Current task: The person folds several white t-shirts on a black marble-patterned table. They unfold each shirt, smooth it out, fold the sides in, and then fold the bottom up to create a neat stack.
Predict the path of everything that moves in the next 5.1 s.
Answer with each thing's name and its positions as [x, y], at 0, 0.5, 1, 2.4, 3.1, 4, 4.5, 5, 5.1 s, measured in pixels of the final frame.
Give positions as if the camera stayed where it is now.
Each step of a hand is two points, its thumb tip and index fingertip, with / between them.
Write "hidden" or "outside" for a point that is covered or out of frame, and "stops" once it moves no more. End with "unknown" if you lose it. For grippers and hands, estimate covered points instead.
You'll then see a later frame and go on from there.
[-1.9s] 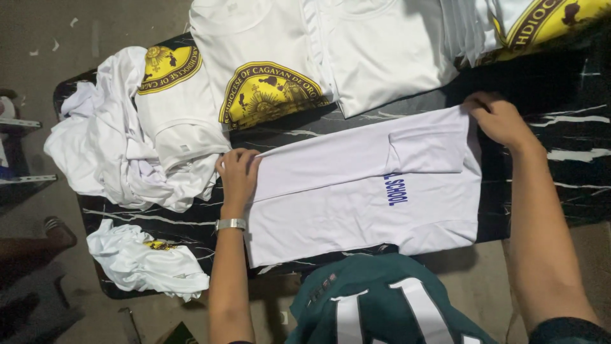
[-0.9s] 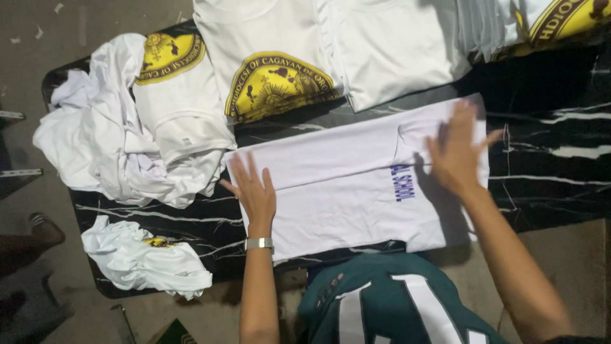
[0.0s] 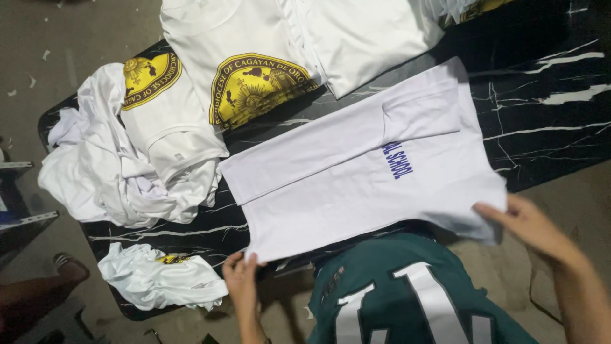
white t-shirt with blue school logo: [361, 172] [348, 156] [354, 146] [350, 142] [350, 143] [336, 151] stops
left hand: [253, 255]/[243, 251] [233, 194]/[225, 193] [239, 184]/[227, 182] [267, 187]/[250, 168] [251, 205]/[240, 204] [253, 217]/[247, 215] [252, 207]/[245, 205] [242, 201]/[241, 198] [242, 203]/[241, 197]
right hand: [478, 208]/[481, 210] [455, 110]/[448, 109] [426, 117]/[444, 98] [399, 124]/[407, 94] [326, 131]/[324, 112] [259, 183]/[257, 182] [270, 179]/[257, 173] [347, 171]/[343, 162] [351, 183]/[344, 173]

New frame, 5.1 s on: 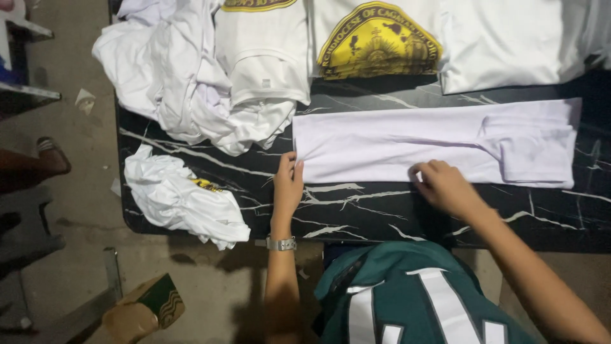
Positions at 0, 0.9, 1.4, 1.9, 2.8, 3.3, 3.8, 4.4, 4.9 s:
white t-shirt with blue school logo: [434, 143] [437, 150] [442, 151] [442, 151] [442, 151] [442, 151] [426, 149] [458, 136] [480, 139]
left hand: [302, 163]/[299, 157] [304, 179]/[288, 158] [340, 184]/[336, 158] [337, 168]/[334, 145] [342, 151]/[327, 130] [302, 157]/[286, 146] [304, 176]/[282, 171] [339, 177]/[317, 165] [459, 185]/[447, 157]
right hand: [420, 185]/[416, 172] [416, 195]/[414, 181] [423, 204]/[415, 175] [458, 220]/[462, 186] [408, 150]/[413, 121] [425, 142]/[449, 113] [301, 152]/[296, 121] [334, 123]/[325, 115] [460, 122]/[448, 104]

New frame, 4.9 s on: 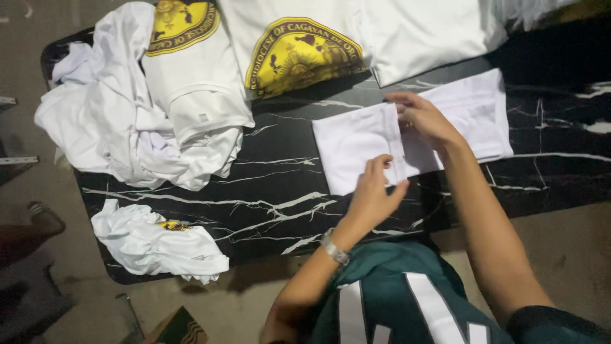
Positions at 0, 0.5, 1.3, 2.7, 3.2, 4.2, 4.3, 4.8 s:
white t-shirt with blue school logo: [411, 136] [420, 133] [418, 137] [476, 118] [474, 120] [509, 107] stops
left hand: [405, 182]/[389, 156] [337, 169]/[319, 157] [327, 162]/[307, 143] [495, 79]/[487, 68] [488, 78]/[478, 66] [460, 147]/[459, 110] [459, 155]/[457, 117] [413, 131]/[389, 122]
right hand: [401, 116]/[387, 100] [410, 108]/[408, 92] [333, 206]/[328, 186] [489, 143]/[498, 143] [494, 144]/[502, 138] [469, 125]/[485, 95] [462, 125]/[472, 94] [469, 121]/[487, 89]

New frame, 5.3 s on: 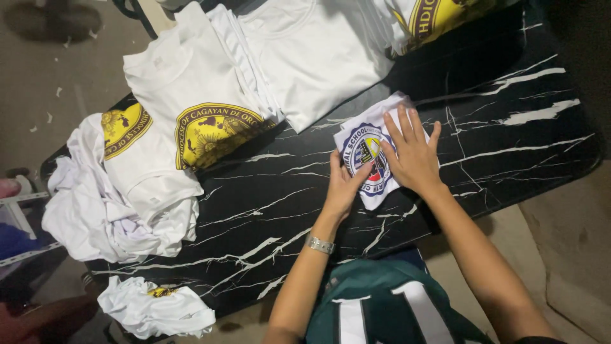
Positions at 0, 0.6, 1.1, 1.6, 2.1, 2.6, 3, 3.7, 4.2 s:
white t-shirt with blue school logo: [385, 151] [369, 217] [330, 224] [255, 298] [266, 283] [279, 259] [301, 217] [297, 212] [304, 213]
left hand: [366, 162]/[351, 147] [356, 198]/[364, 171] [278, 181]/[281, 169] [306, 235]/[329, 241] [278, 212]/[303, 205] [257, 214]/[281, 194] [286, 210]/[291, 200] [312, 228]/[308, 225] [308, 225]/[305, 226]
right hand: [383, 144]/[387, 114] [439, 177]/[395, 144] [376, 201]/[362, 179] [346, 283]/[320, 264] [353, 209]/[336, 185] [365, 198]/[340, 192] [352, 180]/[350, 166] [358, 198]/[365, 195] [366, 193]/[371, 191]

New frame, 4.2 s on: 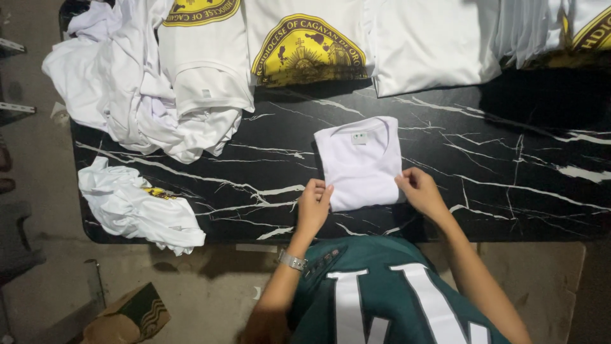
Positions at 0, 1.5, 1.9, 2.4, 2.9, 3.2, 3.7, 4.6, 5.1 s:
white t-shirt with blue school logo: [360, 164] [362, 166] [373, 167] [464, 136] [536, 124] [536, 128] [518, 129] stops
white t-shirt with round yellow emblem: [205, 50] [205, 50] [205, 50] [205, 50] [205, 50] [205, 50] [205, 50] [208, 94] [354, 133]
left hand: [332, 186]/[326, 186] [341, 176]/[327, 168] [355, 176]/[345, 162] [443, 148]/[443, 135] [516, 137]/[509, 126] [481, 139]/[465, 124] [281, 168]/[275, 160] [230, 151]/[243, 146] [178, 146]/[188, 122]
right hand: [396, 178]/[398, 178] [388, 171]/[402, 153] [399, 173]/[402, 150] [514, 149]/[503, 118] [578, 135]/[575, 114] [579, 139]/[586, 129] [351, 139]/[354, 115] [210, 107]/[204, 99] unknown

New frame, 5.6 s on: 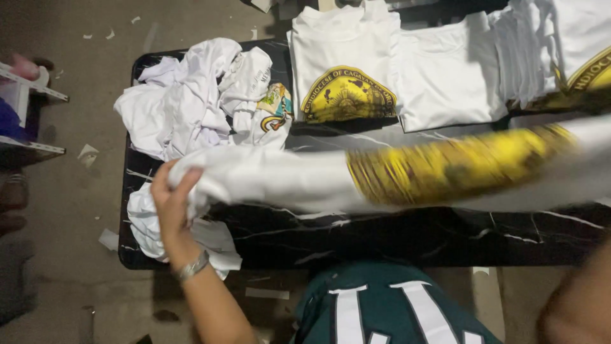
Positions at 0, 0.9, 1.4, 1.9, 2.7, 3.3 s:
white t-shirt with round yellow emblem: [396, 175] [381, 179] [360, 166] [392, 176] [357, 214] [358, 211]
left hand: [196, 179]/[186, 164] [164, 144]/[172, 148] [122, 151]/[121, 149] [204, 231]/[212, 227] [220, 243]/[215, 244] [218, 232]/[215, 226]

